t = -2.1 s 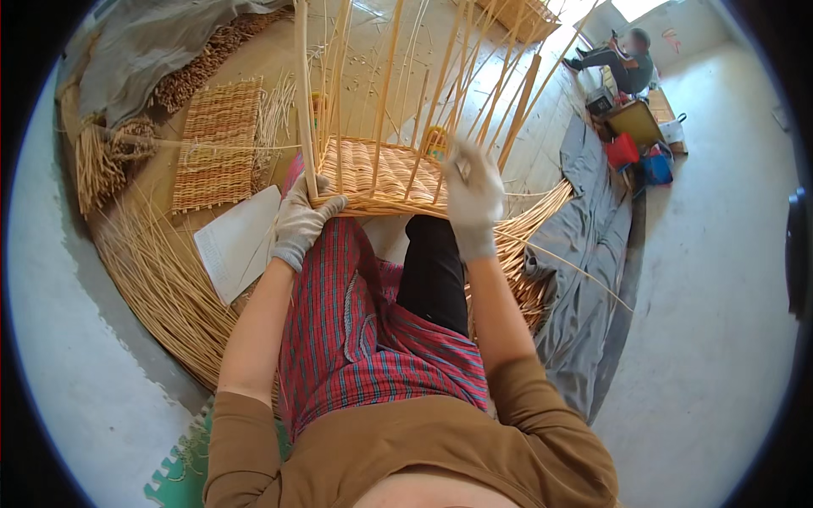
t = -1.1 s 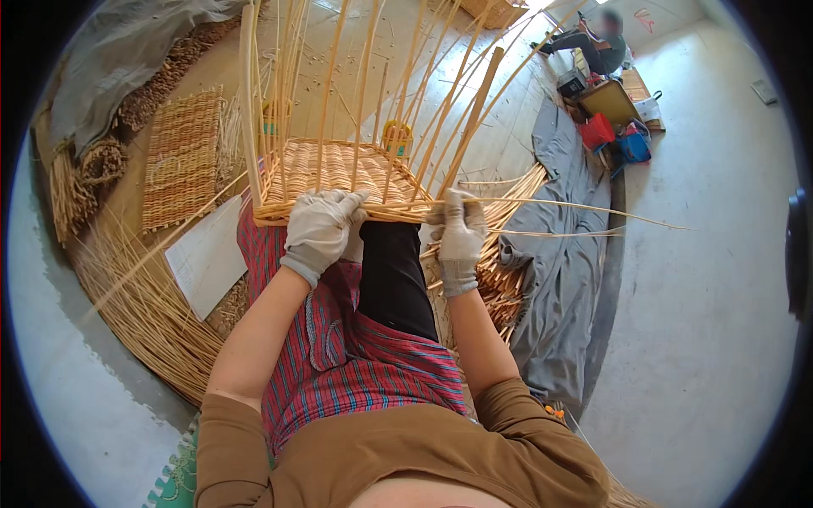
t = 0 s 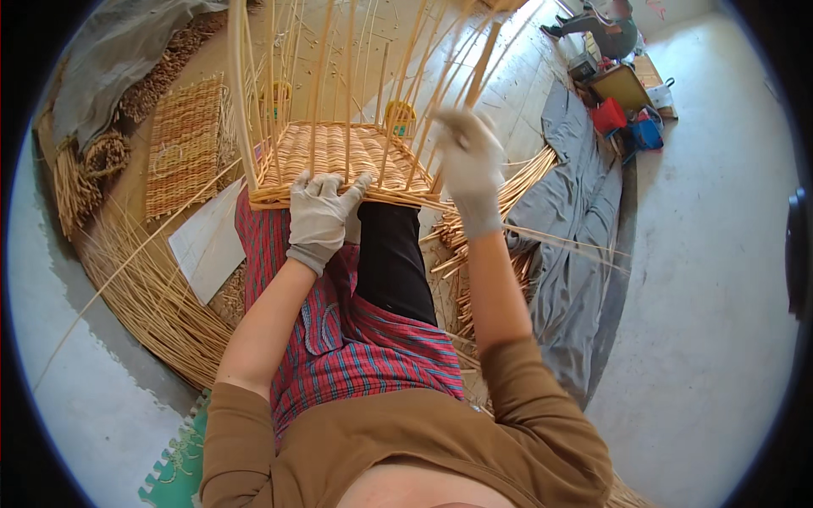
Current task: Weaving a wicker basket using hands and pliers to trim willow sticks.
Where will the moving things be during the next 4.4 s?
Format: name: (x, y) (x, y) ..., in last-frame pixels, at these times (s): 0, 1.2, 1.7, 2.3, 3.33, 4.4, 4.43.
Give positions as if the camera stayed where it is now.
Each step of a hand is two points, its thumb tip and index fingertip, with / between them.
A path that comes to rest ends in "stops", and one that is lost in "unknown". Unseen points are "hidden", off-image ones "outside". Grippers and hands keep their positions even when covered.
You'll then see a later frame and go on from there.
unfinished wicker basket with upright stakes: (340, 157) (344, 160) (340, 159) (355, 159) (354, 142) (319, 153) (319, 154)
left hand: (345, 199)/(366, 175) (380, 217)/(379, 180) (400, 203)/(404, 189) (389, 206)/(407, 180) (424, 194)/(422, 177) (235, 215)/(233, 210) (237, 216)/(232, 211)
right hand: (434, 131)/(443, 98) (410, 131)/(417, 96) (389, 118)/(389, 112) (425, 128)/(460, 91) (427, 193)/(446, 154) (383, 188)/(394, 164) (380, 191)/(390, 166)

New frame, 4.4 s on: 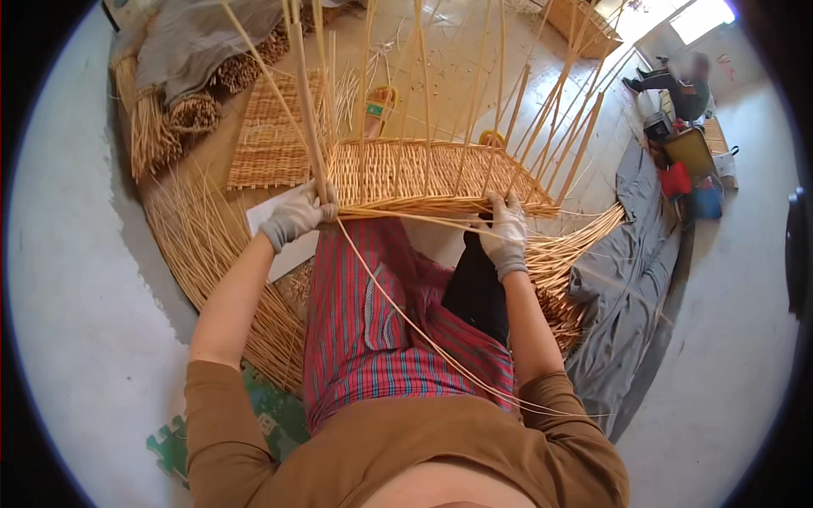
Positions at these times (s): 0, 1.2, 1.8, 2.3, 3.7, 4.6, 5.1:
left hand: (335, 208)/(332, 201) (348, 214)/(335, 203) (348, 205)/(340, 201) (351, 206)/(342, 203) (351, 206)/(342, 201) (355, 226)/(338, 198) (367, 207)/(336, 195)
right hand: (476, 217)/(489, 196) (289, 153)/(303, 137) (368, 208)/(370, 192) (389, 165)/(394, 145) (376, 213)/(377, 195) (396, 236)/(402, 185) (436, 152)/(439, 125)

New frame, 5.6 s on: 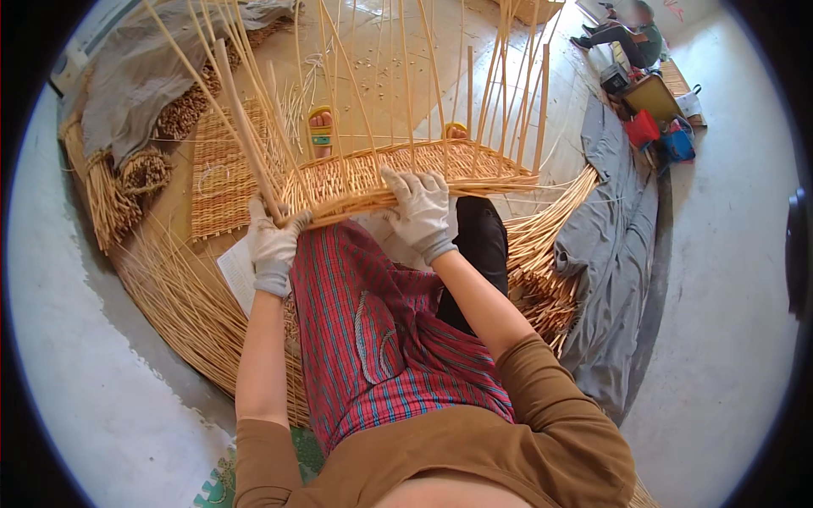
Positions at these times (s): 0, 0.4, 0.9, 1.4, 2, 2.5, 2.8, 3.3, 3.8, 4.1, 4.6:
unfinished wicker basket with upright stakes: (400, 170) (401, 138) (399, 146) (394, 168) (366, 135) (370, 149) (380, 162) (407, 176) (396, 182) stops
red-handled cutting pliers: hidden hidden hidden hidden (445, 390) (450, 393) (468, 388) (514, 264) (454, 234) (435, 229) (408, 231)
bunch of long willow strand ends: hidden hidden hidden hidden hidden hidden hidden (451, 270) (461, 278) (453, 274) (441, 297)
left hand: (314, 210)/(283, 195) (333, 163)/(312, 131) (325, 181)/(314, 158) (373, 210)/(383, 173) (351, 203)/(357, 151) (361, 203)/(368, 162) (424, 194)/(436, 165) (441, 263)/(454, 254) (449, 276)/(466, 264) (445, 276)/(460, 263) (440, 289)/(455, 273)
right hand: (377, 213)/(385, 167) (355, 157)/(371, 118) (359, 166)/(371, 144) (500, 297)/(506, 282) (450, 401)/(458, 401) (443, 401)/(469, 400) (462, 384)/(454, 391) (503, 275)/(529, 254) (455, 239)/(477, 208) (442, 243)/(451, 218) (406, 247)/(427, 209)

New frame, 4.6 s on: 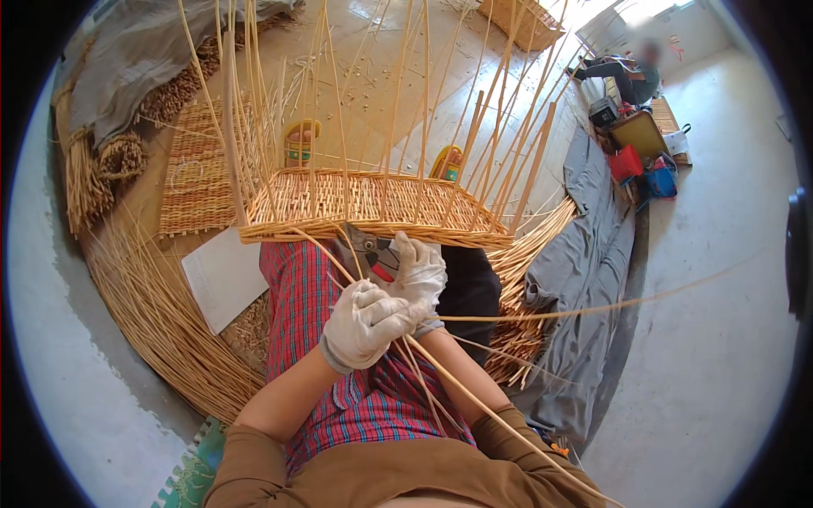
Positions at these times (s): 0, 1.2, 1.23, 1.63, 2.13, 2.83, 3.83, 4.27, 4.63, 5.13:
unfinished wicker basket with upright stakes: (371, 201) (371, 201) (371, 201) (378, 202) (360, 241) (398, 249) (408, 267) stops
red-handled cutting pliers: (376, 255) (364, 293) (368, 294) (538, 231) (491, 246) (513, 297) (459, 340) (484, 337) (440, 331) (489, 335)
bunch of long willow strand ends: (404, 333) (479, 322) (454, 314) hidden hidden hidden hidden hidden hidden hidden
pair of thin willow strand ends: hidden hidden hidden hidden hidden (380, 367) (386, 387) (413, 378) (413, 412) (414, 367)
left hand: (403, 323)/(421, 309) (435, 294)/(433, 285) (419, 295)/(420, 286) (175, 348)/(161, 347) (411, 341)/(420, 312) (322, 355)/(321, 333) (401, 400)/(433, 385) (427, 389)/(449, 371) (427, 415)/(451, 399) (411, 355)/(433, 334)
right hand: (373, 272)/(398, 234) (361, 307)/(378, 275) (361, 311)/(374, 280) (520, 235)/(527, 233) (474, 283)/(461, 259) (492, 304)/(497, 297) (442, 352)/(472, 327) (476, 343)/(517, 322) (450, 343)/(469, 318) (459, 341)/(468, 333)

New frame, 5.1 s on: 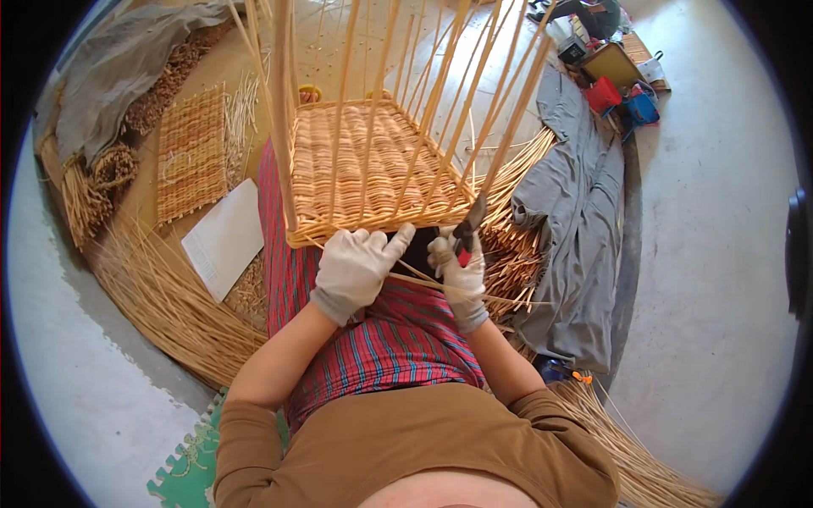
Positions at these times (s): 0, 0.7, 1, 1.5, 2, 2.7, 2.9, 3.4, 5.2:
unfinished wicker basket with upright stakes: (366, 165) (366, 165) (366, 165) (366, 165) (371, 168) (380, 184) (362, 167) (357, 158) (347, 149)
red-handled cutting pliers: (466, 234) (375, 264) (350, 250) (352, 247) (523, 203) (509, 190) (460, 169) (426, 151) (396, 173)
pair of thin willow strand ends: (396, 276) (368, 344) (381, 331) (394, 328) hidden hidden hidden hidden hidden
left hand: (386, 255)/(403, 229) (387, 314)/(381, 310) (399, 312)/(393, 303) (415, 307)/(397, 298) (190, 332)/(159, 329) (297, 292)/(302, 257) (274, 256)/(275, 224) (377, 202)/(404, 169) (402, 251)/(416, 237)
right hand: (437, 242)/(445, 235) (384, 282)/(404, 238) (363, 266)/(378, 236) (374, 257)/(382, 240) (508, 193)/(508, 179) (490, 189)/(478, 168) (441, 174)/(439, 164) (413, 166)/(411, 161) (415, 172)/(406, 152)

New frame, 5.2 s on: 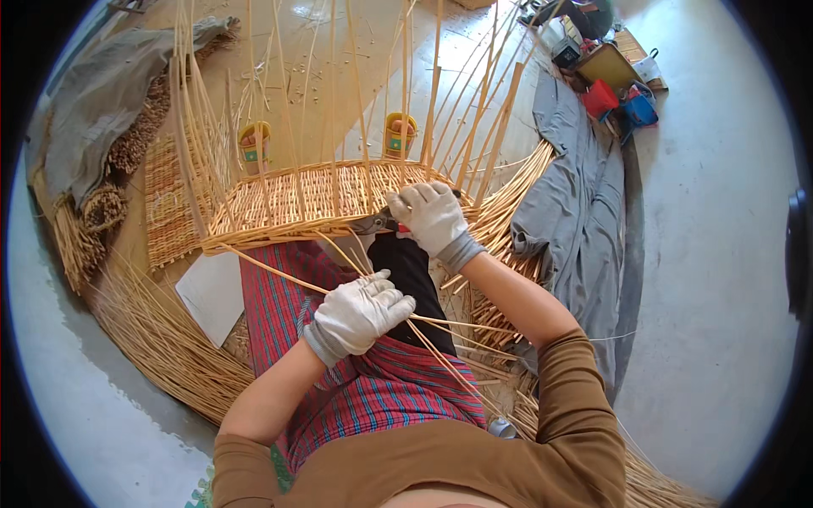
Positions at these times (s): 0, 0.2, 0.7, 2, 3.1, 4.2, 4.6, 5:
unfinished wicker basket with upright stakes: (333, 197) (333, 197) (333, 197) (331, 186) (343, 229) (362, 232) (358, 240) (358, 240)
red-handled cutting pliers: (385, 224) (384, 233) (347, 251) (485, 183) (515, 264) (554, 229) (514, 286) (394, 312)
small bunch of willow strand ends: (404, 315) (395, 335) (358, 374) (151, 335) hidden hidden hidden hidden
left hand: (394, 317)/(408, 302) (388, 335)/(403, 320) (381, 378)/(374, 371) (171, 351)/(164, 343) (363, 362)/(359, 348) (281, 304)/(253, 274) (399, 337)/(420, 309) (397, 365)/(409, 359)
right hand: (405, 220)/(394, 200) (397, 247)/(389, 208) (356, 270)/(359, 232) (461, 188)/(473, 168) (524, 249)/(507, 227) (533, 230)/(561, 220) (489, 283)/(508, 274) (396, 326)/(416, 287)

